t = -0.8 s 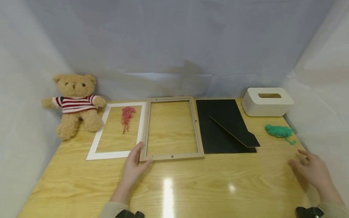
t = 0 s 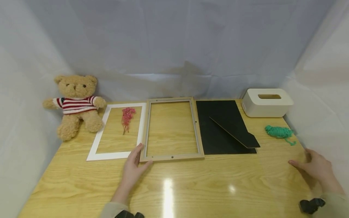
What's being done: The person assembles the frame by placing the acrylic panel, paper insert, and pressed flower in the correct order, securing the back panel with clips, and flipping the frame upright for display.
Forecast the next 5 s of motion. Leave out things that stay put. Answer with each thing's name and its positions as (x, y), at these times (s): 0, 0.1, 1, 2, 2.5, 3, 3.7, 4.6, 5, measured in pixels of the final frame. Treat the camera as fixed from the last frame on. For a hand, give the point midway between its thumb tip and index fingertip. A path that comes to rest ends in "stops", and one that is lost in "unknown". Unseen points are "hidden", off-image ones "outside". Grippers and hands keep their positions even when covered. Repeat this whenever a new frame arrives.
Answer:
clear acrylic panel: hidden hidden (288, 176) (297, 176) (298, 165) (300, 151) (223, 121) (173, 116) (169, 119)
right hand: (291, 152) (291, 152) (291, 160) (310, 146) unknown

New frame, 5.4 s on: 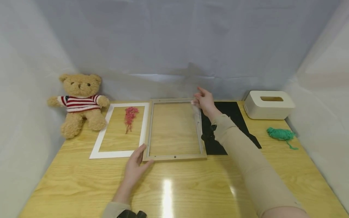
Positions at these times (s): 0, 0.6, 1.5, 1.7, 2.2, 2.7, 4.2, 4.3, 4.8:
clear acrylic panel: (173, 121) (174, 124) (174, 127) stops
right hand: (192, 91) (192, 93) (188, 101) (188, 102) (186, 112) (186, 113) (194, 151) stops

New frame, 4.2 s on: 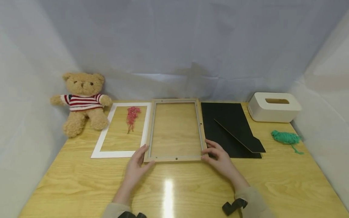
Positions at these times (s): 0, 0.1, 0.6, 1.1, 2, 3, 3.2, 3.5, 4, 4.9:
white paper mat insert: (123, 129) (123, 129) (123, 129) (123, 129) (123, 129) (122, 128) (123, 125) (124, 124) (131, 127) (160, 127)
left hand: (148, 153) (148, 153) (148, 152) (132, 145) (91, 149) (93, 147) (94, 146) (93, 147) (100, 149) (129, 146)

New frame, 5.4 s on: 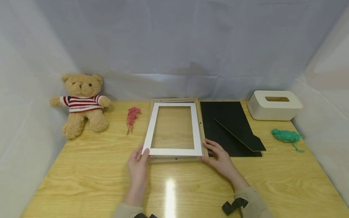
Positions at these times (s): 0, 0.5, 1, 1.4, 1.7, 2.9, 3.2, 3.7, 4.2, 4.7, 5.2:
left hand: (143, 145) (149, 146) (149, 149) (149, 150) (148, 150) (142, 145) (132, 138) (123, 128) (128, 129) stops

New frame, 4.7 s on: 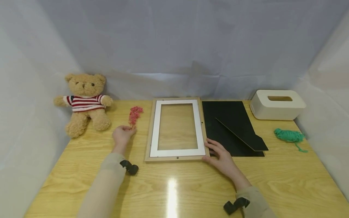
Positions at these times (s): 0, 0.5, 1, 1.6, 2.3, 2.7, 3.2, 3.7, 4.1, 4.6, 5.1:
pink pressed flower: (135, 116) (135, 116) (138, 113) (172, 115) (177, 118) (185, 121) stops
left hand: (131, 128) (128, 128) (132, 128) (161, 129) (168, 133) (170, 132) (155, 133) (143, 141) (146, 146) (149, 149) (149, 149)
right hand: (198, 149) (198, 149) (198, 149) (198, 149) (198, 149) (198, 149) (198, 149) (198, 149) (198, 149) (198, 149) (219, 134)

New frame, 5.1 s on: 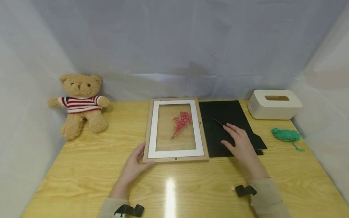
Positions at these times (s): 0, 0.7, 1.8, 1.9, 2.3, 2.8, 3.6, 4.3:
black back panel with stand: (227, 128) (227, 128) (227, 128) (227, 128) (227, 126) (214, 126) (203, 129) (204, 130)
right hand: (217, 134) (239, 133) (241, 136) (241, 136) (241, 135) (231, 135) (216, 138) (219, 139)

